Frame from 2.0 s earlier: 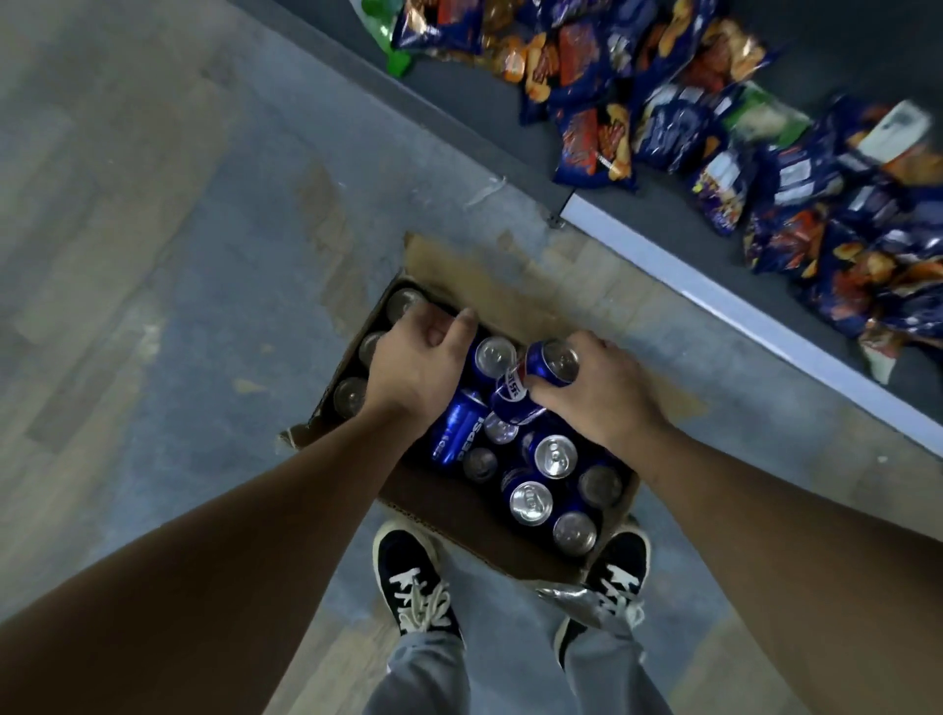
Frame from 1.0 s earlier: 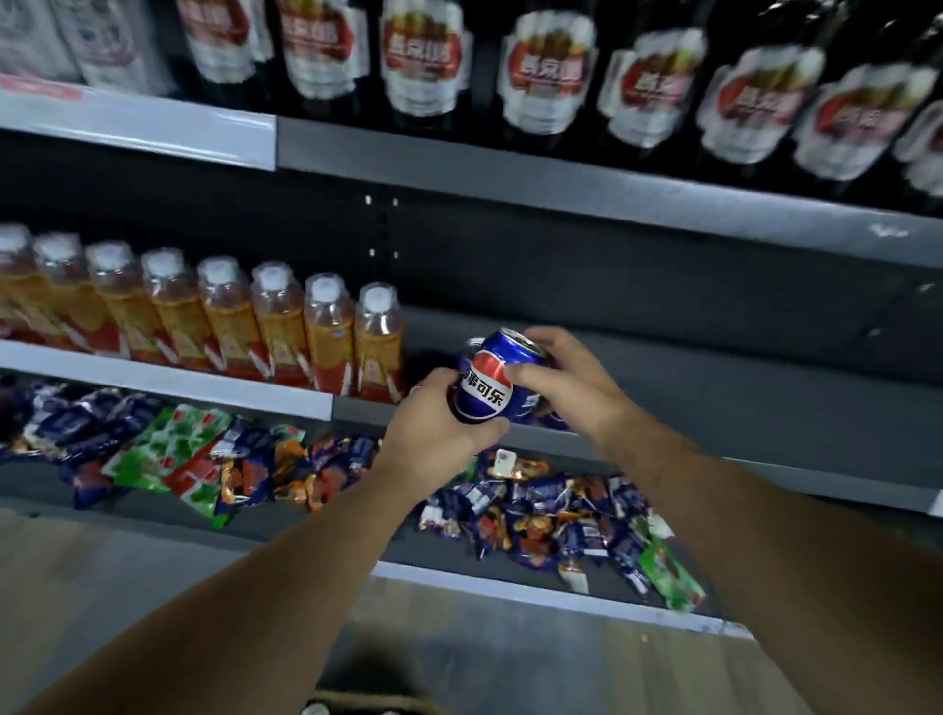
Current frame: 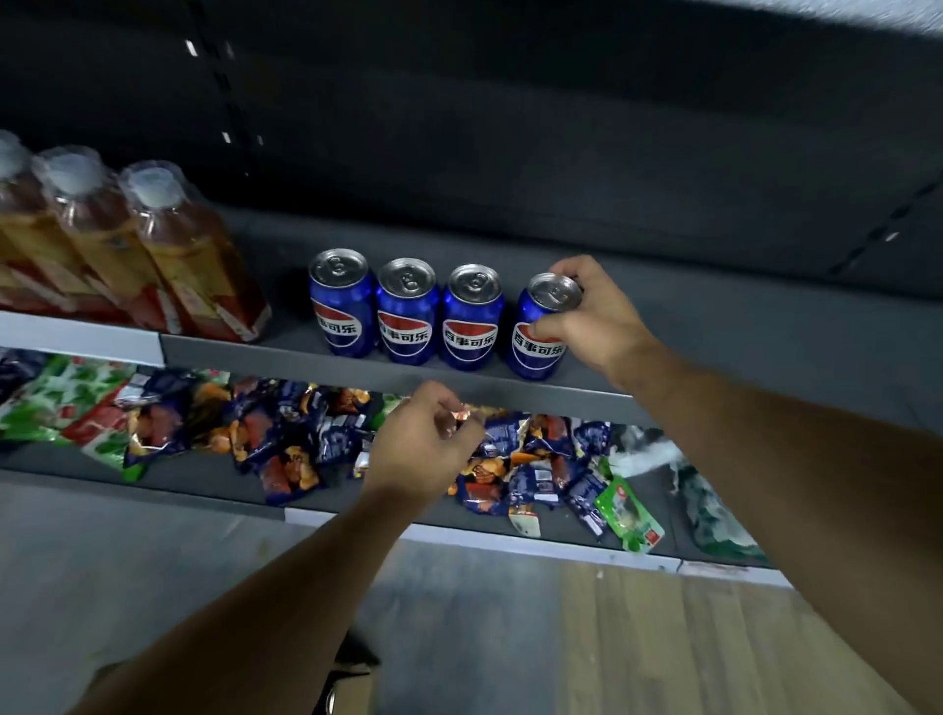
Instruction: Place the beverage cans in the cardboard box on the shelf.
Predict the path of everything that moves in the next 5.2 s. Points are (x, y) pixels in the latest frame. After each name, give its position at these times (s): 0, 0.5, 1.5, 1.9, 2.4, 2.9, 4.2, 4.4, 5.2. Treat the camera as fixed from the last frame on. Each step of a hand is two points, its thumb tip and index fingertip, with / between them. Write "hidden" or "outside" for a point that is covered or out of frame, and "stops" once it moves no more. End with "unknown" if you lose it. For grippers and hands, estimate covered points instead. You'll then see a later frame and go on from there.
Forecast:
blue Pepsi can: outside outside outside outside outside (193, 647) (590, 353) (684, 329) (621, 335)
left hand: (482, 414)/(459, 415) (425, 411)/(405, 408) outside outside outside (201, 657)/(182, 625) (679, 233)/(554, 298) (562, 206)/(517, 276) (536, 316)/(519, 365)
right hand: (529, 327)/(545, 278) (526, 265)/(555, 233) (229, 672)/(236, 643) (271, 707)/(275, 685) (277, 697)/(280, 678) (230, 581)/(233, 564) (542, 353)/(599, 316) (648, 325)/(694, 300) (598, 356)/(623, 316)

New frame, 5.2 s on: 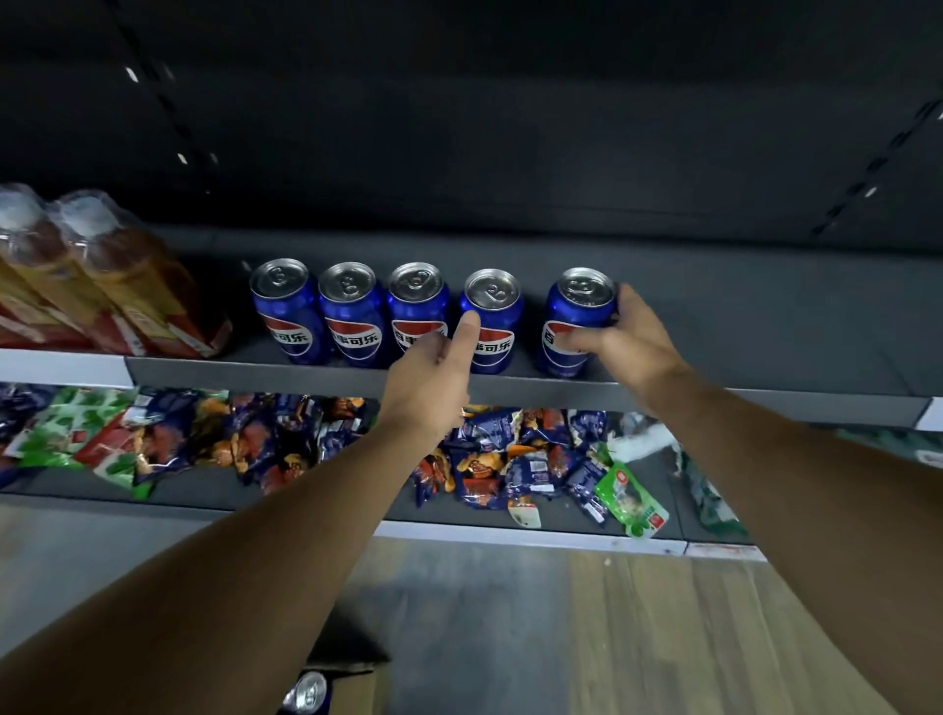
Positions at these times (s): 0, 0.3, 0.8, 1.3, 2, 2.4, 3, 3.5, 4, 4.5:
blue Pepsi can: (575, 321) (570, 324) (557, 324) (545, 328) stops
blue Pepsi can: (222, 699) (222, 699) (222, 699) (222, 699) (222, 699) (222, 699) (222, 699) (234, 686) (164, 671) (31, 567)
left hand: (472, 310)/(468, 360) (469, 313)/(469, 357) (439, 306)/(443, 353) (390, 314)/(397, 365) (18, 467)/(95, 487) (119, 624)/(142, 651) (243, 689)/(221, 681) (255, 692)/(225, 672) (184, 648)/(155, 644) (68, 516)/(35, 514)
right hand: (550, 344)/(577, 301) (553, 350)/(581, 295) (548, 295)/(562, 283) (565, 247)/(576, 248) (181, 412)/(205, 391) (189, 586)/(207, 562) (240, 636)/(249, 629) (246, 634)/(252, 628) (204, 591)/(207, 586) (120, 486)/(127, 464)

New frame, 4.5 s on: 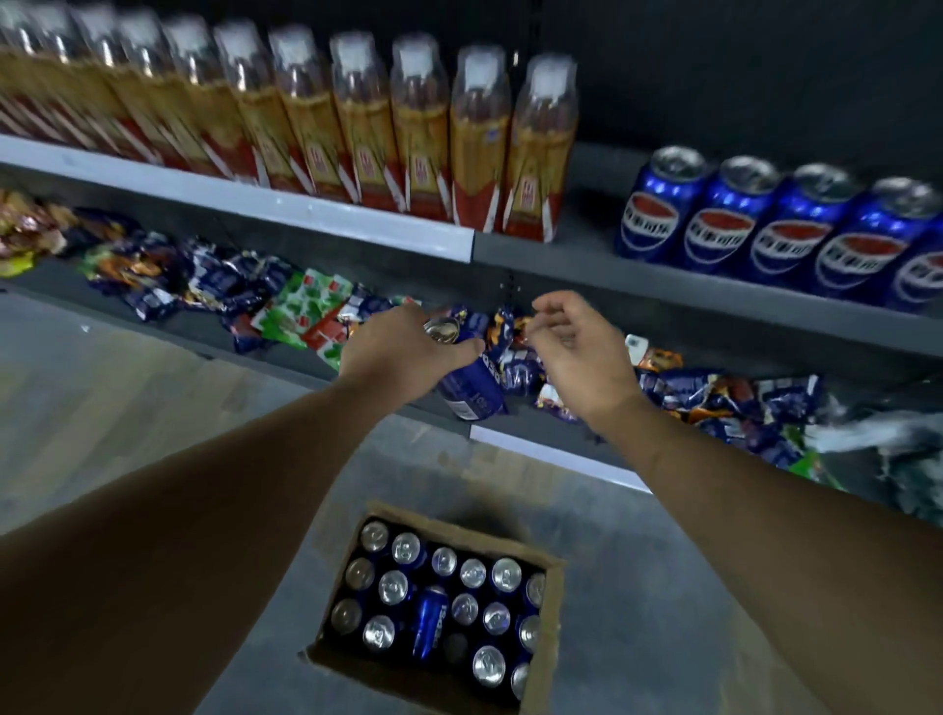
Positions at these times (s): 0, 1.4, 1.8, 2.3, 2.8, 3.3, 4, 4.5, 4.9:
blue Pepsi can: (466, 373) outside outside outside outside outside stops
left hand: (486, 341)/(432, 340) outside/(726, 170) outside/(920, 225) outside/(902, 251) outside/(893, 253) outside/(846, 209) (406, 351)/(381, 406) (427, 533)/(412, 558) (449, 580)/(427, 580)
right hand: (528, 325)/(530, 309) (925, 145)/outside outside outside outside outside (453, 357)/(464, 333) (433, 527)/(440, 508) (448, 571)/(448, 555)

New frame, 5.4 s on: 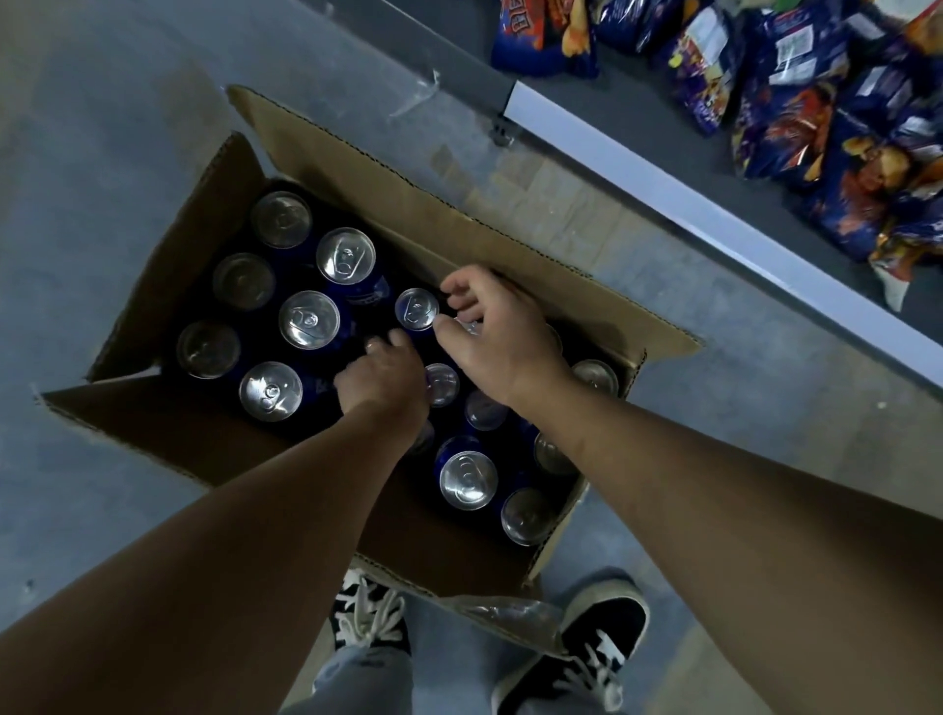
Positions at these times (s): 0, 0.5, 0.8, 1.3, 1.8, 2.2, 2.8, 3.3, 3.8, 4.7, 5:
blue Pepsi can: (371, 300) (400, 260) hidden hidden hidden hidden hidden hidden hidden hidden hidden
left hand: (414, 391)/(389, 341) (474, 250)/(373, 169) unknown
right hand: (435, 318)/(441, 291) (516, 127)/(517, 93) unknown

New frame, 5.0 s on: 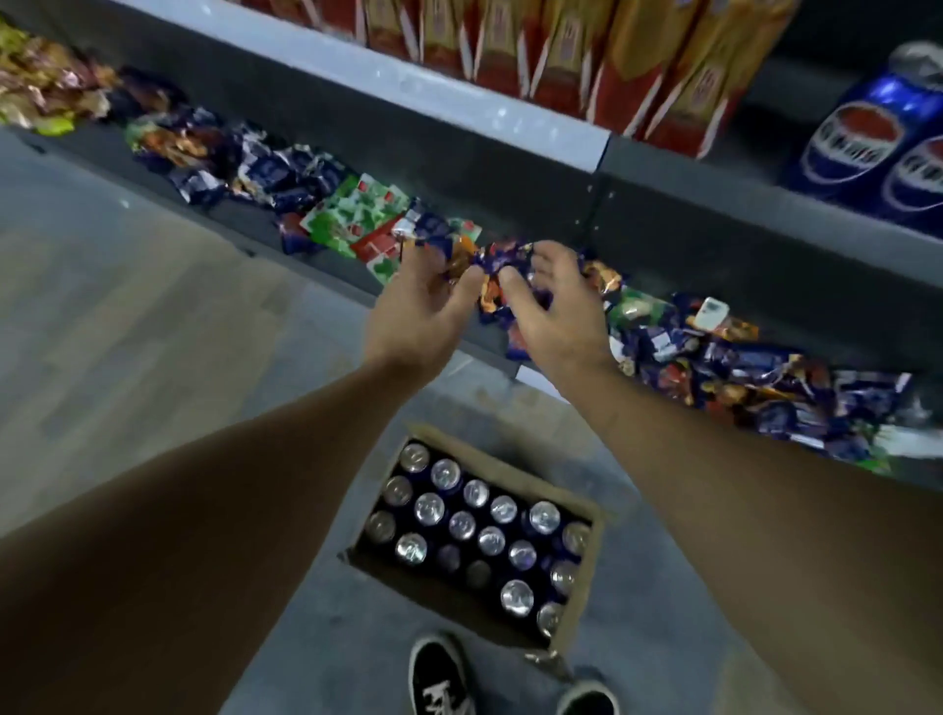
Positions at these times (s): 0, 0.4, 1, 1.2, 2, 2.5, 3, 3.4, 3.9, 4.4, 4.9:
blue Pepsi can: (429, 510) (424, 510) (417, 510) (416, 510) (458, 424) (592, 169) outside outside outside outside outside
left hand: (479, 270)/(452, 276) (442, 453)/(426, 457) (450, 512)/(420, 490) (444, 523)/(423, 497) (474, 427)/(437, 391) (593, 163)/(546, 131) outside outside outside outside outside
right hand: (502, 268)/(529, 246) (451, 453)/(467, 433) (467, 493)/(478, 478) (467, 493)/(477, 479) (493, 382)/(506, 362) (604, 172)/(631, 87) (781, 20)/outside outside outside outside outside

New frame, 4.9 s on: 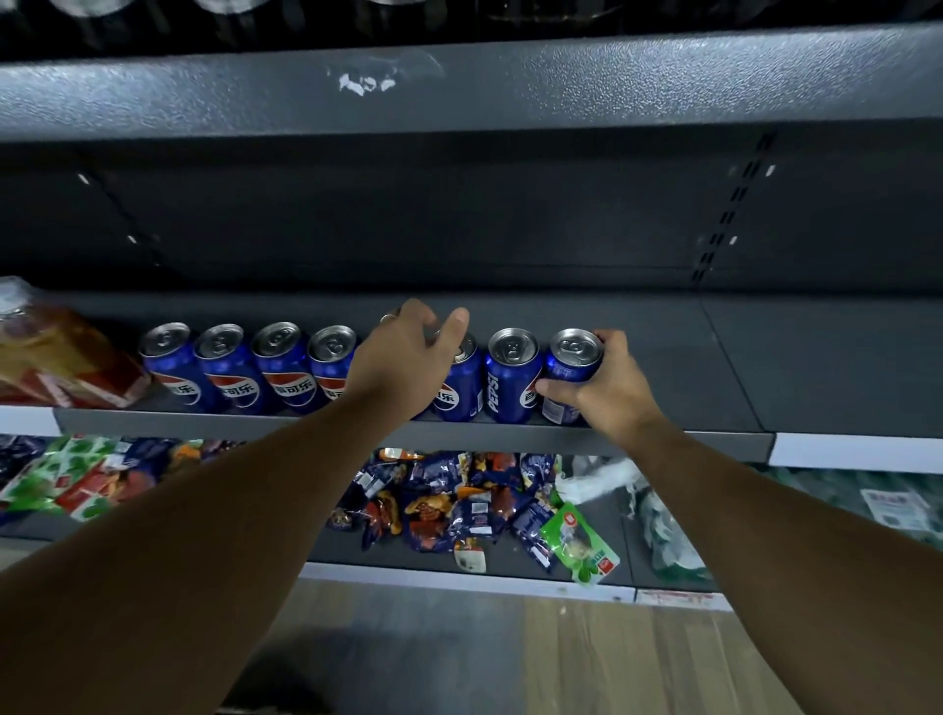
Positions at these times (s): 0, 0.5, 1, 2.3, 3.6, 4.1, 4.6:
blue Pepsi can: (569, 376) (542, 393) stops
left hand: (461, 312)/(437, 328) (366, 278)/(353, 293) outside outside (13, 695)/outside outside outside
right hand: (534, 388)/(582, 340) (462, 267)/(502, 246) (18, 425)/(76, 401) outside (40, 666)/(55, 622) outside/(21, 437) outside

